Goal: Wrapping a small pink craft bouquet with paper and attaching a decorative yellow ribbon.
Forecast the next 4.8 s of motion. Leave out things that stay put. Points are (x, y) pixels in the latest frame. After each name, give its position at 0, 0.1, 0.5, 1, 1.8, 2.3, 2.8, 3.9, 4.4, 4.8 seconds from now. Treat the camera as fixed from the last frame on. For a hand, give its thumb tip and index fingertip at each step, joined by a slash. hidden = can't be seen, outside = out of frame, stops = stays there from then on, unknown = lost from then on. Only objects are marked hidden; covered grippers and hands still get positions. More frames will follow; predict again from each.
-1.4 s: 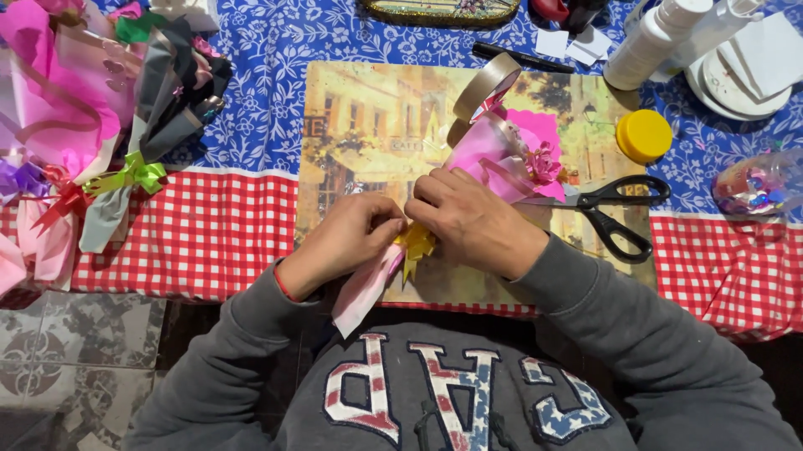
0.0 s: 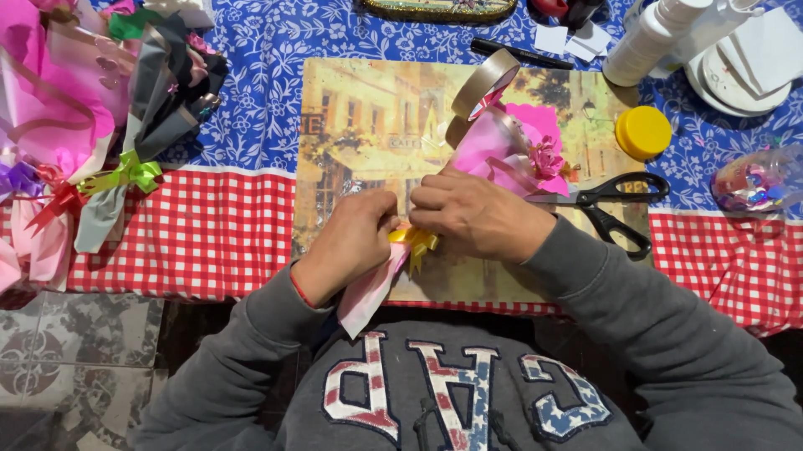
yellow ribbon bow: (417, 241) (417, 242) (419, 248) (418, 252) (428, 251) (431, 246) (433, 246) stops
left hand: (392, 219)/(389, 217) (397, 222)/(389, 221) (396, 222)/(390, 221) (394, 233)/(389, 226) (400, 210)/(394, 208) (415, 228)/(413, 199) (414, 225)/(412, 204) (417, 222)/(401, 213) (417, 226)/(411, 221) (418, 226)/(398, 216)
right hand: (436, 239)/(414, 224) (432, 239)/(412, 223) (429, 240)/(409, 226) (416, 234)/(406, 205) (415, 231)/(417, 223) (425, 224)/(422, 214) (421, 226)/(422, 198) (428, 232)/(418, 200) (430, 231)/(418, 196) (425, 224)/(424, 208)

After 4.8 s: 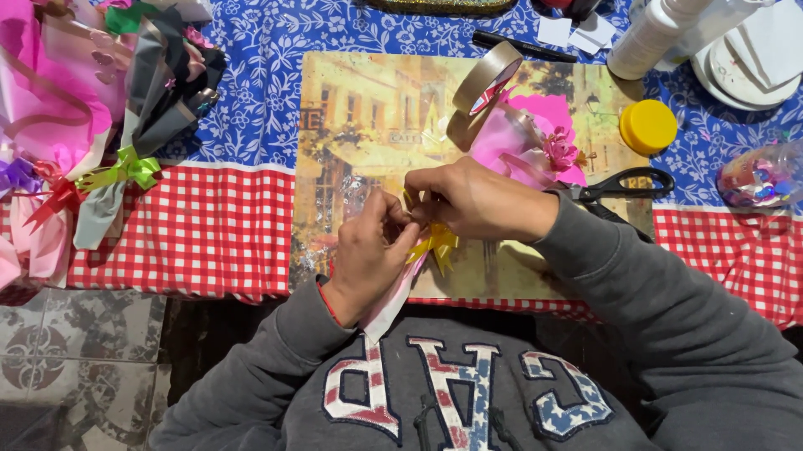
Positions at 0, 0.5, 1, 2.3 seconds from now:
left hand: (417, 223)/(397, 212) (417, 239)/(423, 217) (422, 230)/(420, 218) (419, 221)/(427, 229)
right hand: (425, 221)/(424, 205) (421, 208)/(423, 200) (423, 202)/(423, 184) (439, 236)/(444, 228)

